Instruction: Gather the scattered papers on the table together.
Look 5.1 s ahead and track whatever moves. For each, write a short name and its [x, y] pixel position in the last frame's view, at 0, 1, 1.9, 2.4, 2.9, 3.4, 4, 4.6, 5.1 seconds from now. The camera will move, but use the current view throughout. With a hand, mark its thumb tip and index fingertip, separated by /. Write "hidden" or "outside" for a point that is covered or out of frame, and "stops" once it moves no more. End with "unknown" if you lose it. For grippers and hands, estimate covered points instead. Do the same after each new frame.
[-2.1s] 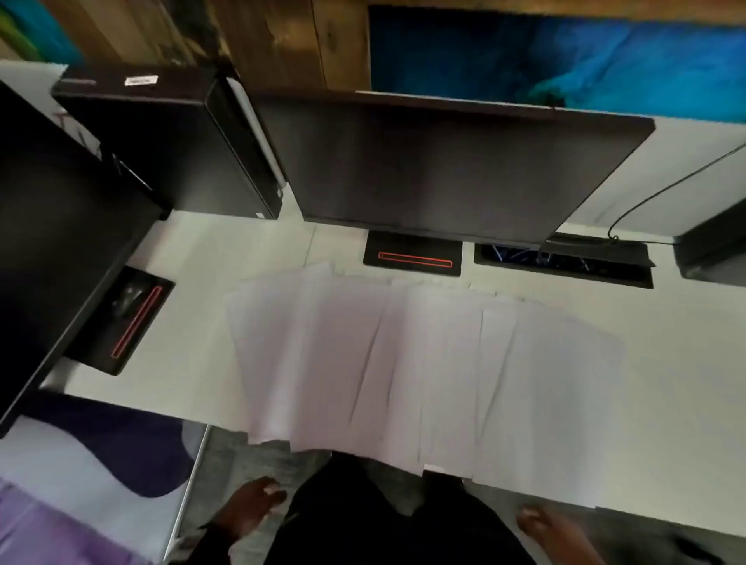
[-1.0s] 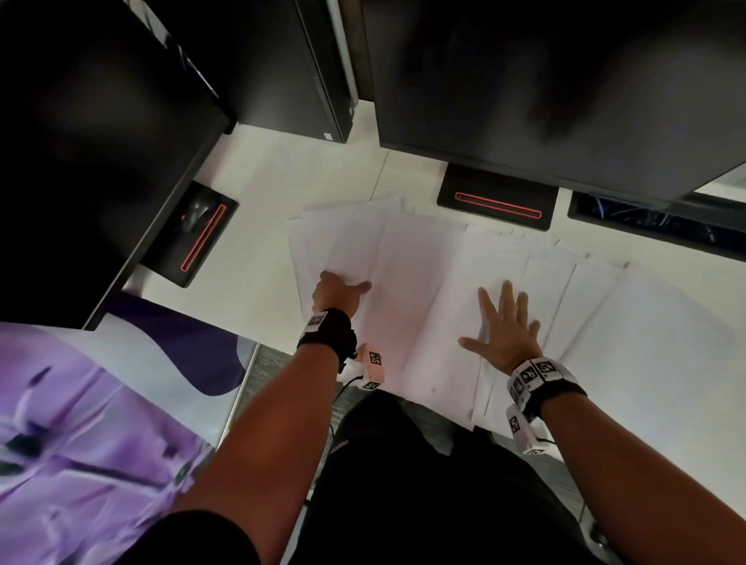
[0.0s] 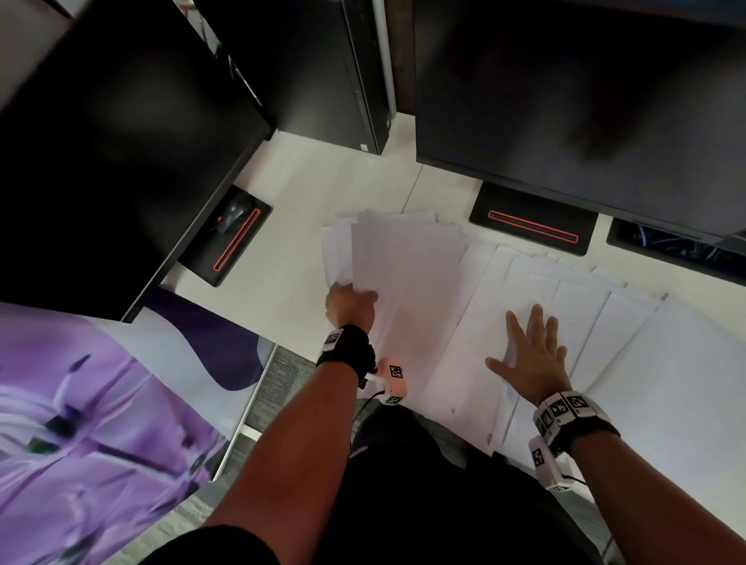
white paper sheets: [507, 344] [504, 341] [507, 341] [489, 337] [487, 336] [490, 338] [491, 335] [494, 335] [501, 337]
left hand: [376, 296]/[367, 298] [364, 287]/[359, 285] [335, 283]/[342, 271] [341, 286]/[346, 276] [349, 288]/[346, 272] [351, 288]/[348, 272] stops
right hand: [487, 359]/[513, 314] [490, 359]/[513, 314] [579, 365]/[653, 361] [589, 390]/[666, 396] [588, 374]/[656, 397] [537, 359]/[588, 371] [579, 357]/[622, 380] [666, 401]/[661, 398] [733, 394]/[718, 355]

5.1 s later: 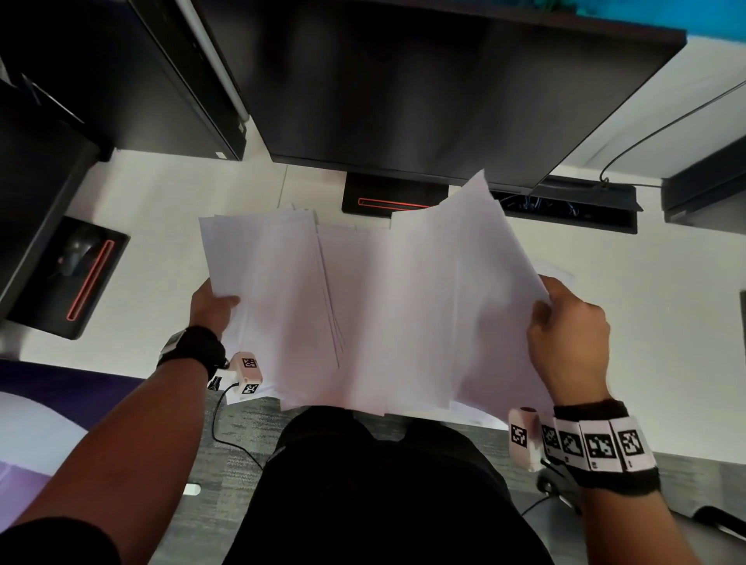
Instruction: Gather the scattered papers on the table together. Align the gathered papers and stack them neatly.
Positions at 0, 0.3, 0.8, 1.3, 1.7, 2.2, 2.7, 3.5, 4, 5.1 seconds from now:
white paper sheets: [382, 312] [397, 306] [414, 280] [368, 294] [362, 314] [361, 313] [359, 323] [373, 327] [376, 322] [376, 307]
left hand: [237, 302]/[234, 282] [237, 301]/[235, 283] [235, 304]/[233, 287] [235, 307]/[234, 288] [232, 281]/[236, 291] [243, 311]/[234, 300] [239, 284]/[236, 288] [257, 304]/[243, 291] [259, 312]/[245, 294] [247, 319]/[242, 297]
right hand: [546, 309]/[534, 282] [607, 304]/[586, 258] [573, 280]/[535, 268] [465, 283]/[458, 280] [448, 310]/[442, 309] [430, 300]/[428, 294] [396, 303]/[402, 295] [389, 318]/[396, 320] [437, 309]/[481, 317] [468, 303]/[471, 290]

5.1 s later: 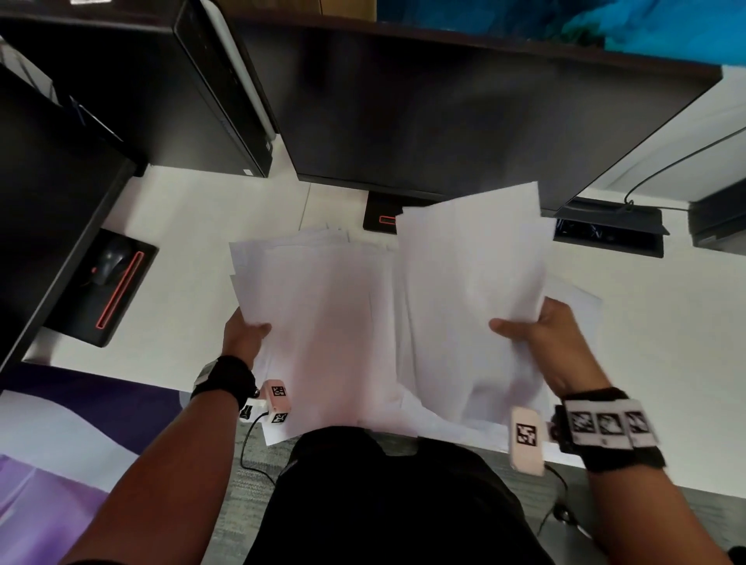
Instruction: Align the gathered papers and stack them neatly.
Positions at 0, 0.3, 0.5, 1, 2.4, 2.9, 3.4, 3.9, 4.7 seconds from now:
white paper sheets: [396, 326] [378, 332] [380, 339] [376, 340] [394, 339] [394, 338] [431, 333] [456, 319] [373, 335]
left hand: [268, 333]/[263, 311] [264, 307]/[261, 302] [267, 297]/[263, 297] [283, 324]/[269, 307] [284, 326]/[271, 309] [284, 327]/[271, 308] [284, 326]/[271, 308] [284, 327]/[271, 309] [280, 300]/[269, 297]
right hand: [492, 326]/[494, 314] [408, 326]/[412, 303] [389, 327]/[416, 303] [364, 310]/[387, 289] [547, 360]/[545, 344] [549, 357]/[551, 368] [609, 362]/[618, 356] [599, 368]/[602, 351] [447, 331]/[456, 317]

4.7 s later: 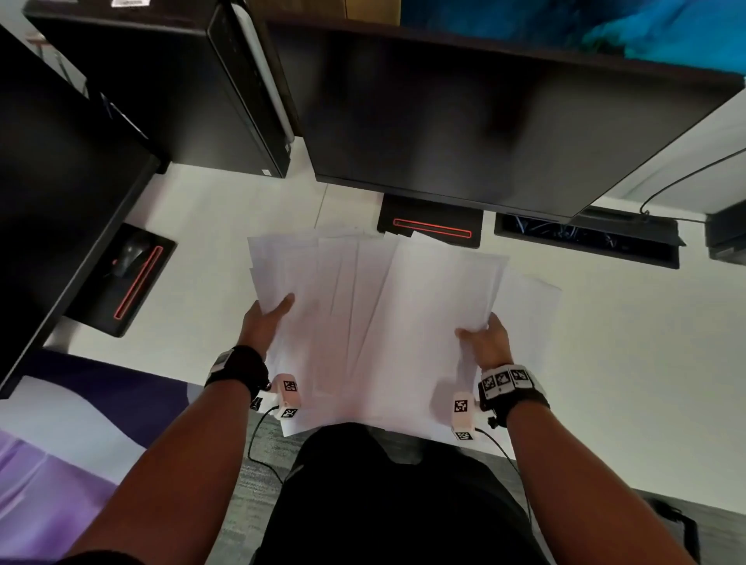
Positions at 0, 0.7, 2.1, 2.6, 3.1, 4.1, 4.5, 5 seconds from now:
white paper sheets: [385, 335] [366, 333] [376, 336] [378, 337] [401, 345] [386, 335] [384, 336] [431, 328]
left hand: [294, 297]/[283, 294] [301, 306]/[286, 300] [304, 320]/[291, 304] stops
right hand: [458, 334]/[468, 321] [421, 299]/[426, 291] [427, 318]/[449, 319] [421, 333]/[434, 336] [520, 354]/[539, 358] [478, 343]/[488, 335] [490, 347]/[487, 336] [560, 349]/[563, 329]

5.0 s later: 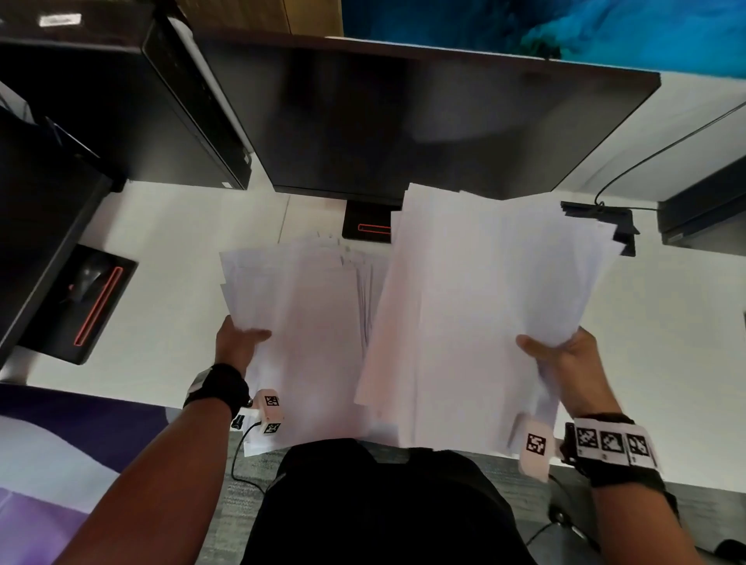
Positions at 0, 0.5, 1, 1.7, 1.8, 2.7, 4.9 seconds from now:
white paper sheets: [396, 332] [330, 348] [341, 345] [341, 341] [341, 341] [374, 319] [324, 340]
left hand: [272, 334]/[257, 318] [260, 306]/[254, 309] [275, 337]/[263, 318] [278, 342]/[269, 324] [278, 343]/[269, 323] [277, 341]/[269, 325] [282, 348]/[279, 336]
right hand: [518, 345]/[521, 325] [374, 333]/[391, 316] [428, 329]/[467, 340] [409, 338]/[421, 335] [416, 339]/[427, 336] [435, 317]/[432, 289] [362, 324]/[378, 315]

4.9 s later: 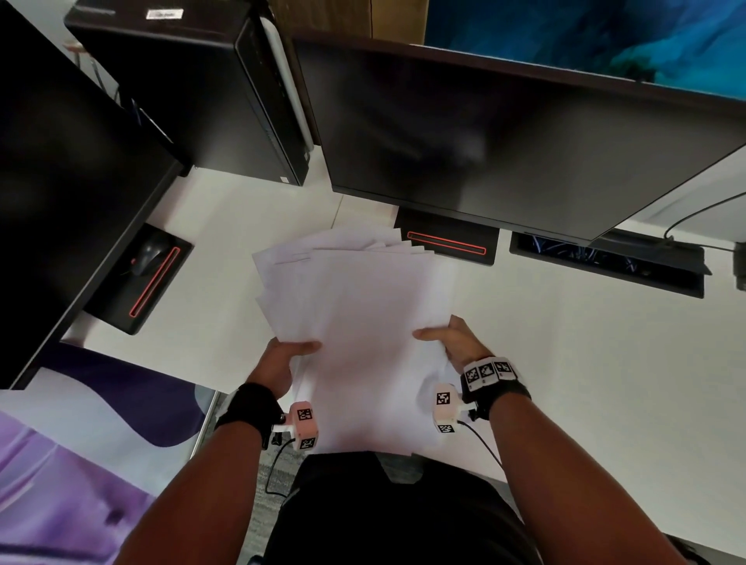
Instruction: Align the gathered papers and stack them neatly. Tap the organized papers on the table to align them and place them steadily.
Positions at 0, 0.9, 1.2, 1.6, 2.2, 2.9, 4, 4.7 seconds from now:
white paper sheets: [364, 344] [445, 239] [472, 264] [475, 274] [472, 283] [474, 275] [477, 275] [482, 276]
left hand: [322, 345]/[319, 333] [372, 283]/[365, 253] [407, 289]/[401, 256] [414, 289]/[410, 248] [419, 284]/[419, 259] [419, 283]/[411, 248] [428, 272]/[417, 236] [445, 236]/[410, 212]
right hand: [405, 333]/[420, 325] [511, 302]/[518, 288] [524, 308]/[538, 287] [529, 298]/[542, 275] [515, 299]/[524, 276] [515, 303]/[544, 270] [517, 296]/[541, 261] [519, 291]/[541, 259]

